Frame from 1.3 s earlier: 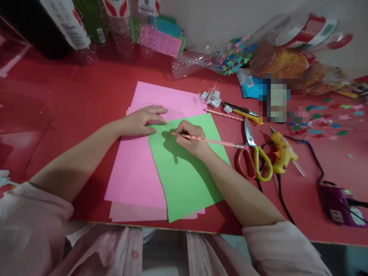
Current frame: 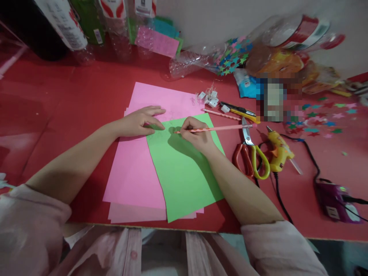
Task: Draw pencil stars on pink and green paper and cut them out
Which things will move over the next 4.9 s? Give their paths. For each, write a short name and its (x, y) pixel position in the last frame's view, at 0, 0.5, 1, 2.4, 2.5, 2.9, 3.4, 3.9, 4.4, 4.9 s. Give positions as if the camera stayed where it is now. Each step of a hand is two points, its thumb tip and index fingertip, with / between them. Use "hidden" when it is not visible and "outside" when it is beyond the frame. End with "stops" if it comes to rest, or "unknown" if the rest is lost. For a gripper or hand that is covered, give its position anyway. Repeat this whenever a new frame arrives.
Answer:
pink pencil with eraser: (212, 130) (213, 131) (213, 132) (211, 134) (211, 134) (212, 135) (215, 134) (214, 135) (213, 134) (221, 140)
right hand: (182, 132)/(184, 133) (181, 129)/(184, 131) (182, 129)/(186, 131) (179, 131)/(183, 133) (178, 131)/(182, 133) (181, 130)/(184, 132) (183, 129)/(187, 131) (182, 132)/(185, 134) (180, 134)/(184, 136) (174, 135)/(179, 133)

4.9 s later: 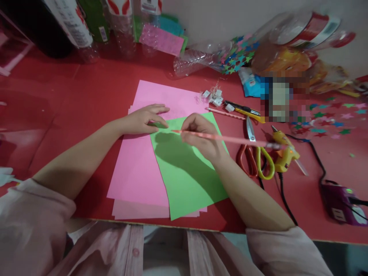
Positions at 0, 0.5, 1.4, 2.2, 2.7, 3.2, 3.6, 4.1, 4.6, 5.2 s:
pink pencil with eraser: (227, 139) (198, 147) (196, 147) (196, 149) (202, 148) (201, 150) (193, 153) (198, 154) (200, 154) (197, 157)
left hand: (158, 129)/(167, 127) (153, 134)/(166, 129) (154, 139)/(166, 128) stops
right hand: (179, 133)/(184, 131) (168, 147)/(169, 148) (167, 147)/(169, 150) (167, 144)/(169, 146) (169, 146)/(173, 148) (168, 148)/(171, 149) (162, 148)/(164, 151) (167, 147)/(169, 149) (168, 147)/(171, 149) (165, 150)/(168, 155)

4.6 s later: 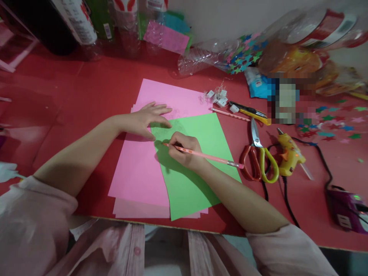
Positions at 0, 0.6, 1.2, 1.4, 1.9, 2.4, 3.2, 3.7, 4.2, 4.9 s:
pink pencil with eraser: (203, 156) (200, 159) (213, 148) (214, 141) (211, 142) (210, 144) (210, 144) (211, 144) (215, 143) (211, 146)
right hand: (171, 147)/(174, 149) (168, 150)/(170, 155) (176, 141)/(178, 140) (181, 142)/(181, 143) (179, 143)/(179, 146) (177, 140)/(179, 143) (177, 140)/(180, 142) (178, 140)/(182, 143) (181, 142)/(185, 145) (178, 143)/(180, 145)

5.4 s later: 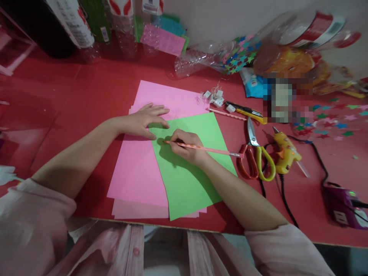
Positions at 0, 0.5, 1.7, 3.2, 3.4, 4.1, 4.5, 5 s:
pink pencil with eraser: (204, 149) (210, 148) (208, 151) (239, 142) (235, 153) (232, 156) stops
left hand: (156, 138)/(167, 128) (156, 138)/(167, 129) (156, 138)/(166, 129) (173, 133)/(188, 131) (177, 137)/(184, 136) (179, 134)/(184, 136) stops
right hand: (172, 143)/(175, 146) (177, 141)/(180, 144) (174, 146)/(178, 149) (198, 140)/(200, 138) (197, 146)/(199, 145) (194, 146)/(197, 149) (194, 146)/(196, 150) (194, 142)/(197, 145)

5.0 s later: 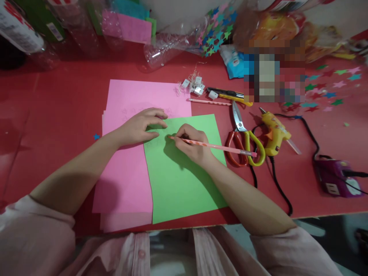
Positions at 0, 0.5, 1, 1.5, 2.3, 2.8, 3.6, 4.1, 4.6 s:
pink pencil with eraser: (213, 146) (214, 147) (219, 146) (214, 147) (211, 153) (216, 152) (211, 155) (226, 147) (223, 142)
right hand: (175, 138)/(179, 141) (177, 140)/(181, 142) (179, 142)/(183, 144) (176, 142)/(180, 144) (174, 140)/(178, 145) (180, 140)/(182, 143) (173, 146)/(177, 149) (185, 140)/(187, 139) (184, 142)/(187, 143)

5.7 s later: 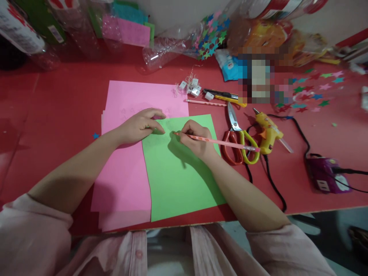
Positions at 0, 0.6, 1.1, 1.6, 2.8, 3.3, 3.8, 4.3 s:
pink pencil with eraser: (216, 142) (224, 139) (222, 140) (216, 144) (221, 143) stops

